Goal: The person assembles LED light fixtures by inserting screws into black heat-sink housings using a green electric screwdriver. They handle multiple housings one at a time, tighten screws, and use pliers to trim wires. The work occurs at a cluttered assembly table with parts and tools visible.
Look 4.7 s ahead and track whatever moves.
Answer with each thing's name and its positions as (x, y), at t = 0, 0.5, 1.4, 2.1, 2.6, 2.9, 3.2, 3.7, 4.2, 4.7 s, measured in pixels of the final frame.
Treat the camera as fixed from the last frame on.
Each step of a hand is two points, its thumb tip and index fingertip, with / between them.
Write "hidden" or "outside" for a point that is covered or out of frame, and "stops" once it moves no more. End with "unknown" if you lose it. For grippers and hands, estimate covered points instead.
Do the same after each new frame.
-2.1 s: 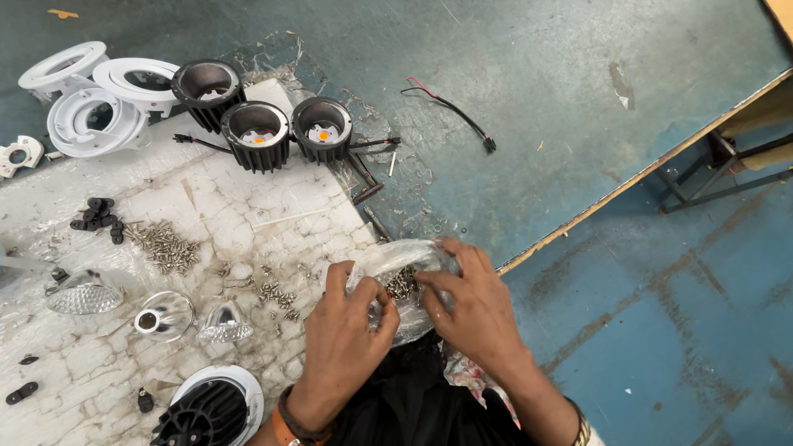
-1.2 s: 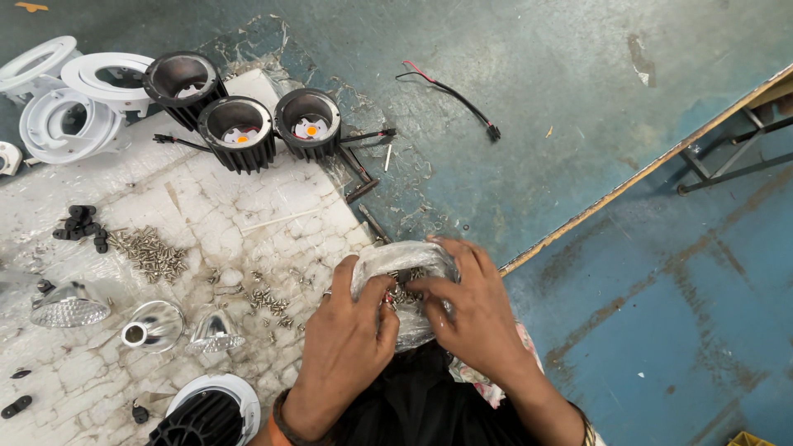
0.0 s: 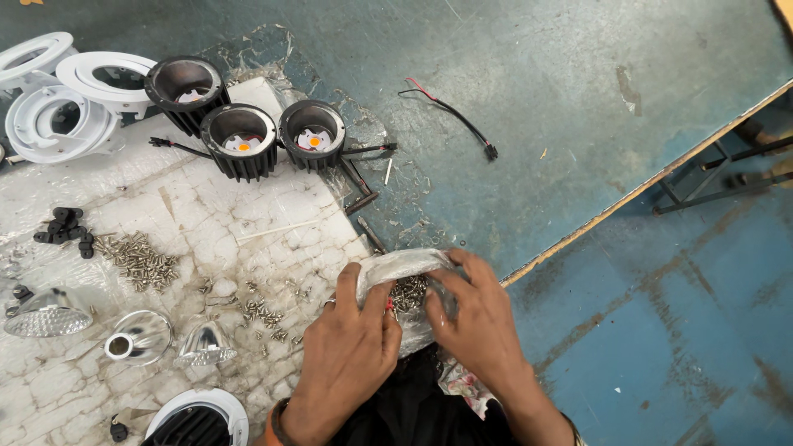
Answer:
right hand: (431, 293)/(434, 271) (426, 289)/(427, 265) (421, 283)/(423, 273) (458, 283)/(448, 282) (470, 274)/(466, 273) (453, 282)/(456, 270) (470, 284)/(473, 276) (444, 300)/(442, 297) (426, 313)/(427, 309) (483, 280)/(478, 274)

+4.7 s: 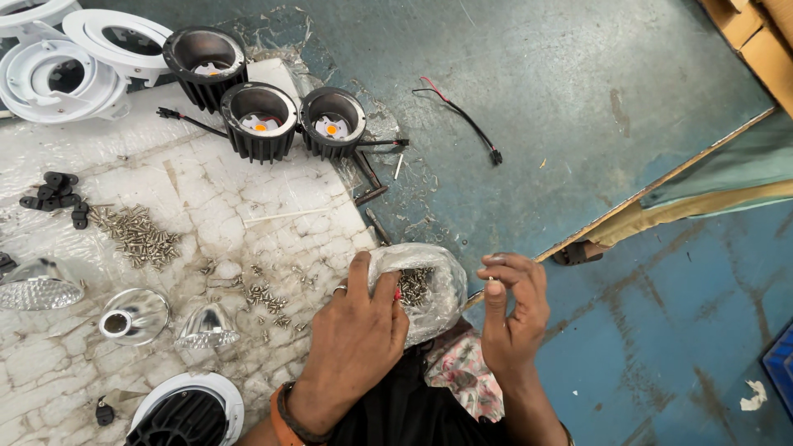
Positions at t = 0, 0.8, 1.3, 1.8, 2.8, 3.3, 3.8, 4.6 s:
clear plastic bag of screws: (418, 289) (413, 285) (415, 283) (447, 291) (447, 349) stops
left hand: (398, 307)/(389, 271) (396, 309)/(389, 274) (397, 305)/(392, 266) (420, 304)/(430, 264) outside outside (188, 404)/(181, 398) outside
right hand: (489, 278)/(483, 273) (442, 278)/(435, 262) (430, 270)/(432, 257) (506, 301)/(501, 298) outside (282, 356)/(275, 304) unknown

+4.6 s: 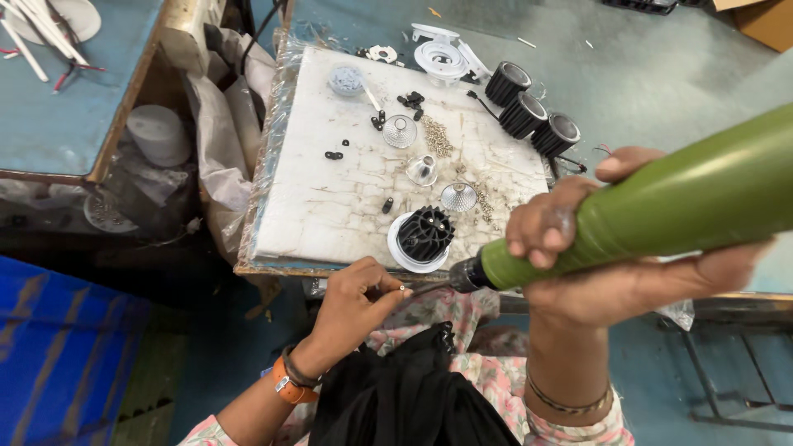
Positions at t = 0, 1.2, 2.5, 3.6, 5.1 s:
green electric screwdriver: (657, 208) (655, 184) (616, 186) (595, 186) (664, 102)
black heat-sink housing with white ring: (423, 237) (423, 237) (421, 250) (419, 252) (430, 252)
long thin screwdriver bit: (430, 289) (439, 262) hidden hidden hidden
left hand: (402, 294)/(394, 293) (395, 295)/(405, 279) (439, 238)/(454, 219) (439, 246)/(453, 230) (439, 239)/(454, 230)
right hand: (779, 261)/(598, 201) (676, 256)/(548, 181) (631, 253)/(532, 178) (607, 250)/(502, 190) (697, 173)/(546, 136)

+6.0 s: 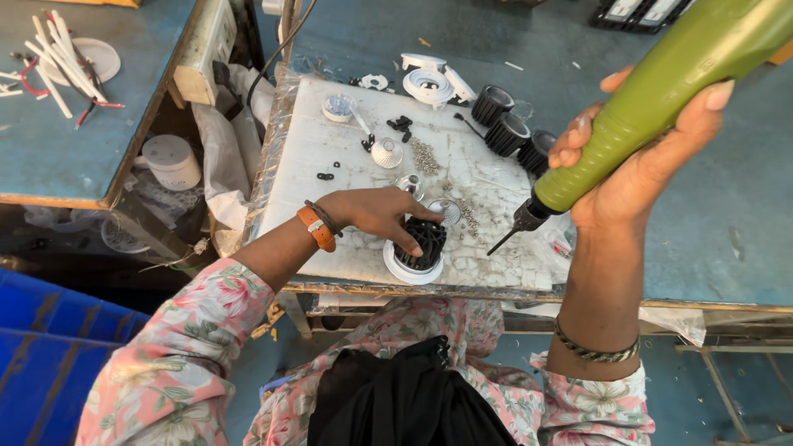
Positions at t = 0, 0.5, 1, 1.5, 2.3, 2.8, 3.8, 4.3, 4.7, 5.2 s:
green electric screwdriver: (650, 99) (655, 100) (632, 114) (557, 181) (659, 159) (674, 195) (669, 259) (689, 248) (713, 161) (553, 67)
long thin screwdriver bit: (501, 243) (498, 253) (474, 265) hidden hidden hidden hidden hidden hidden (487, 282)
left hand: (412, 256)/(440, 217) (415, 244)/(439, 213) (402, 263)/(437, 222) (400, 268)/(442, 227) (401, 239)/(427, 185) (517, 319)/(499, 320) (522, 338)/(504, 329) (545, 373)/(527, 369) (512, 334)/(558, 332) (476, 220)/(477, 171)
right hand: (729, 117)/(609, 110) (727, 128)/(599, 117) (690, 154)/(575, 130) (584, 228)/(490, 179) (745, 190)/(568, 196) (719, 232)/(571, 238) (735, 303)/(573, 272) (758, 292)/(590, 259) (785, 179)/(627, 183) (488, 292)/(453, 270)

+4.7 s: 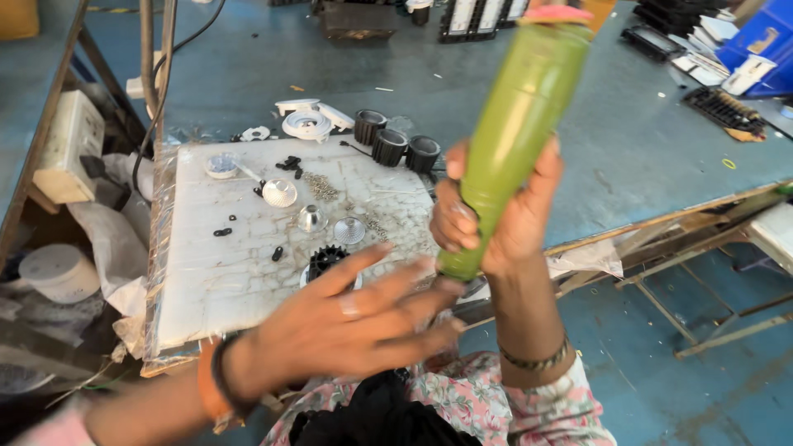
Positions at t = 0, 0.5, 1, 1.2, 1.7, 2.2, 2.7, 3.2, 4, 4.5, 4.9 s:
green electric screwdriver: (511, 142) (378, 100) (321, 117) (326, 111) (318, 51) (270, 15) (262, 41) (271, 98) (288, 81) outside (381, 11)
long thin screwdriver bit: hidden (390, 294) (371, 261) (364, 251) (351, 228) (333, 223) (465, 192) (458, 187) stops
short thick screwdriver bit: hidden hidden hidden hidden hidden hidden (432, 204) (432, 204) (438, 182) (430, 234) (426, 220)
left hand: (417, 333)/(446, 316) (365, 242)/(346, 201) (347, 237)/(329, 205) (356, 220)/(330, 192) (339, 179)/(316, 156) (328, 171)/(314, 150) (316, 139)/(309, 117) (321, 158)/(322, 128) (340, 188)/(339, 149) (430, 175)/(421, 144) (421, 192)/(416, 158)
right hand: (563, 141)/(458, 176) (401, 302)/(368, 293) (357, 295)/(343, 303) (358, 273)/(344, 279) (350, 239)/(340, 248) (340, 233)/(331, 242) (470, 203)/(473, 199) (437, 214)/(443, 197) (429, 186)/(430, 181) (440, 248)/(422, 245) (436, 232)/(418, 231)

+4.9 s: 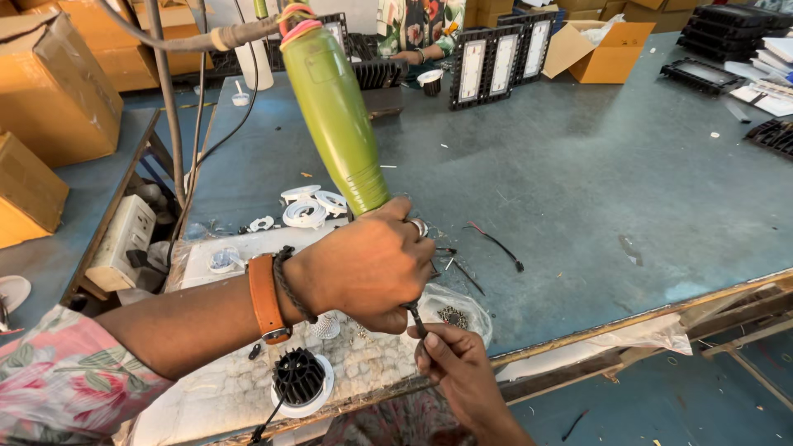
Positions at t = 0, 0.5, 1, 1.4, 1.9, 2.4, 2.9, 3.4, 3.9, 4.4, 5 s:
green electric screwdriver: (341, 130) (399, 131) (422, 211) (380, 219) (356, 167) (341, 158) (372, 303) (367, 293) (336, 315) (340, 306) (303, 356)
black heat-sink housing with white ring: (300, 379) (300, 379) (300, 379) (314, 375) (328, 361) (321, 370) (326, 366) (326, 370) (328, 371) stops
short thick screwdriver bit: (419, 323) (395, 325) (377, 355) (317, 382) (303, 346) (285, 340) (257, 399) hidden hidden hidden hidden
left hand: (393, 310)/(387, 272) (399, 292)/(386, 285) (209, 387)/(226, 342) (314, 363)/(330, 351) (321, 335)/(341, 329) (316, 339)/(335, 331) (317, 338)/(339, 331) (320, 335)/(343, 329) (322, 339)/(345, 330) (324, 341)/(345, 329) (330, 347)/(348, 338)
right hand: (432, 337)/(413, 334) (501, 237)/(467, 207) (421, 191)/(420, 163) (394, 231)/(385, 197) (323, 203)/(344, 151) (373, 167)/(318, 135) (422, 337)/(337, 295) (401, 321)/(339, 287) (369, 348)/(305, 320) (380, 334)/(307, 309) (316, 363)/(290, 347)

